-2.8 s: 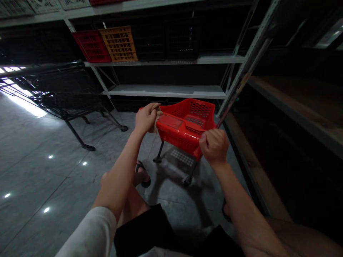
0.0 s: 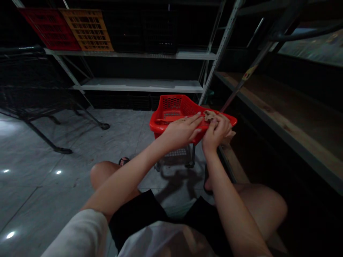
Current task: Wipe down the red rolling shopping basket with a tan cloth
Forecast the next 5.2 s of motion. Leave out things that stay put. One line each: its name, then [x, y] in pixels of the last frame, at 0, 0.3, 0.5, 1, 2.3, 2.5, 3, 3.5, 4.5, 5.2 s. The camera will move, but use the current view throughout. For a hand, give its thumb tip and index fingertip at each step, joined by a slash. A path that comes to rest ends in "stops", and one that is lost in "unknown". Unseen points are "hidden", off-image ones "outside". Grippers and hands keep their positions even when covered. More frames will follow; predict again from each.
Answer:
red rolling shopping basket: [180, 120] [190, 123] [196, 117] [200, 122] [193, 121] [194, 122] [196, 122] [190, 122] [179, 125] [183, 122]
tan cloth: [214, 119] [219, 120] [198, 129] [206, 130] [186, 128] [185, 127] [198, 143] [184, 137] [166, 128] [173, 124]
left hand: [196, 126]/[198, 116] [180, 128]/[174, 130] [189, 127]/[185, 135] [206, 135]/[204, 116] [189, 116]/[189, 123] [187, 111]/[187, 121] [199, 123]/[199, 131] unknown
right hand: [217, 120]/[211, 118] [202, 123]/[198, 123] [202, 128]/[199, 127] [212, 133]/[204, 131] [218, 130]/[215, 137] [221, 129]/[217, 137] [232, 132]/[228, 142] [226, 127]/[223, 136] [210, 138]/[206, 143] [207, 133]/[203, 136]

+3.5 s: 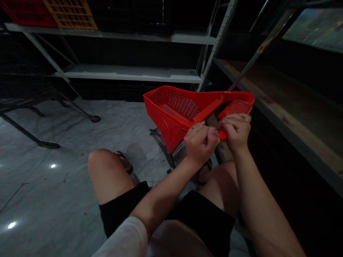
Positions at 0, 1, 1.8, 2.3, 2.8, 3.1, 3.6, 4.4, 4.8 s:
red rolling shopping basket: [183, 116] [171, 118] [175, 116] [176, 116] [178, 116] [177, 116] [178, 113] [182, 121] [175, 127]
tan cloth: [177, 131] [158, 122] [166, 117] [162, 114] [165, 120] [166, 117] [171, 110] [173, 123] [183, 118]
right hand: [222, 122]/[219, 131] [204, 133]/[200, 139] [201, 127]/[197, 131] [201, 124]/[198, 129] [204, 126]/[201, 129] [205, 127]/[200, 130] [204, 124]/[200, 129] [229, 122]/[222, 116] [226, 116]/[230, 97]

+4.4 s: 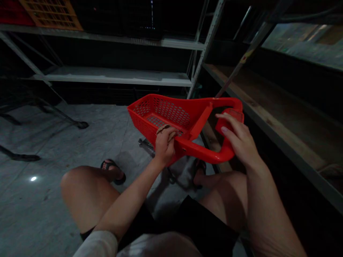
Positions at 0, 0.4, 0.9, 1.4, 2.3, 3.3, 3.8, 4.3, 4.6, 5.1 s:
red rolling shopping basket: [174, 127] [167, 133] [161, 141] [158, 143] [159, 145] [161, 142] [164, 144] [162, 142] [161, 139] [162, 142]
tan cloth: [165, 131] [176, 124] [185, 118] [177, 135] [179, 128] [185, 119] [193, 137] [200, 146] [194, 144] [181, 112]
left hand: [174, 136]/[181, 131] [210, 150]/[226, 148] [189, 113]/[192, 105] [185, 122]/[191, 122] [189, 111]/[194, 113] [188, 119]/[190, 118] [194, 141]/[200, 139] [194, 145]/[201, 145] [192, 153]/[203, 154] [183, 105]/[184, 104]
right hand: [221, 128]/[214, 121] [218, 120]/[220, 101] [211, 122]/[211, 102] [210, 125]/[210, 106] [211, 128]/[211, 108] [211, 127]/[211, 106] [210, 128]/[211, 107] [210, 126]/[210, 106] [209, 124]/[209, 104] [208, 123]/[208, 104]

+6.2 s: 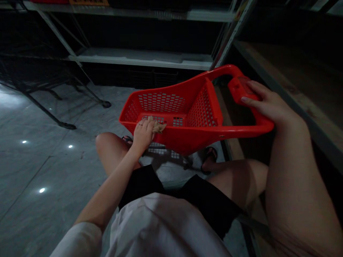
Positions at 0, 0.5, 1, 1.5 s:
red rolling shopping basket: [177, 116] [179, 103] [178, 102] [177, 101]
tan cloth: [155, 127] [211, 114] [164, 110] [184, 116]
left hand: [154, 128]/[155, 121] [215, 126]/[222, 116] [157, 107]/[159, 103] [190, 127]/[183, 113]
right hand: [240, 99]/[246, 82] [234, 92]/[241, 77] [228, 89]/[233, 74] [185, 107]/[190, 116]

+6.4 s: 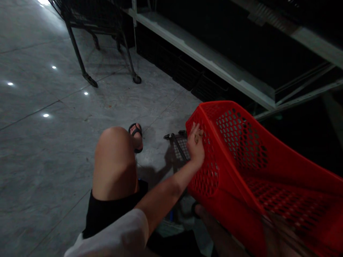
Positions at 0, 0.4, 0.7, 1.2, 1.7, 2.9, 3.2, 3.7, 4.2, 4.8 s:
red rolling shopping basket: hidden [256, 179] [267, 183] [261, 169] [264, 173] [246, 145] [238, 142] [231, 151] [230, 150] [234, 159]
tan cloth: [197, 133] [226, 178] [257, 178] [205, 129] [187, 142] [194, 148] [193, 149] [196, 164] [193, 154] [201, 198]
left hand: [201, 132]/[200, 124] [231, 183]/[239, 167] [253, 175]/[272, 171] [202, 125]/[208, 119] [187, 141]/[196, 138] [194, 146]/[197, 140] [190, 146]/[193, 141] [196, 161]/[201, 164] [198, 146]/[202, 150] [206, 194]/[207, 196]

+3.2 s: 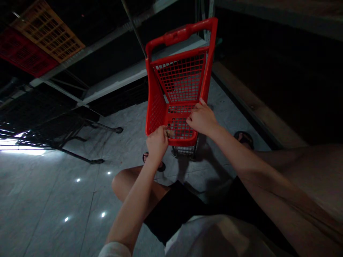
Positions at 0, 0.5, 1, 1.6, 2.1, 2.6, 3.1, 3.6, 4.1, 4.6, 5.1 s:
red rolling shopping basket: [178, 102] [183, 110] [183, 110] [194, 110] [196, 106] [192, 103] [189, 100] [185, 98] [184, 99] [187, 98] [188, 98]
tan cloth: [168, 133] [173, 139] [168, 136] [196, 152] [185, 123] [180, 118] [182, 124] [193, 128] [173, 113] [205, 134] [179, 104]
left hand: [163, 133]/[164, 129] [169, 138]/[176, 135] [163, 129]/[170, 128] [195, 148]/[199, 147] [183, 122]/[187, 121] [175, 112]/[179, 113] [179, 122]/[181, 120] [189, 128]/[190, 125] [170, 105]/[171, 105] [203, 132]/[204, 129] [174, 98]/[174, 99]
right hand: [187, 117]/[191, 118] [202, 120]/[203, 126] [199, 129]/[200, 133] [204, 131]/[207, 135] [206, 130]/[209, 135] [200, 129]/[203, 134] [195, 127]/[200, 128] [199, 122]/[204, 123] [204, 127]/[209, 131] [220, 124]/[224, 130] [226, 111]/[230, 116]

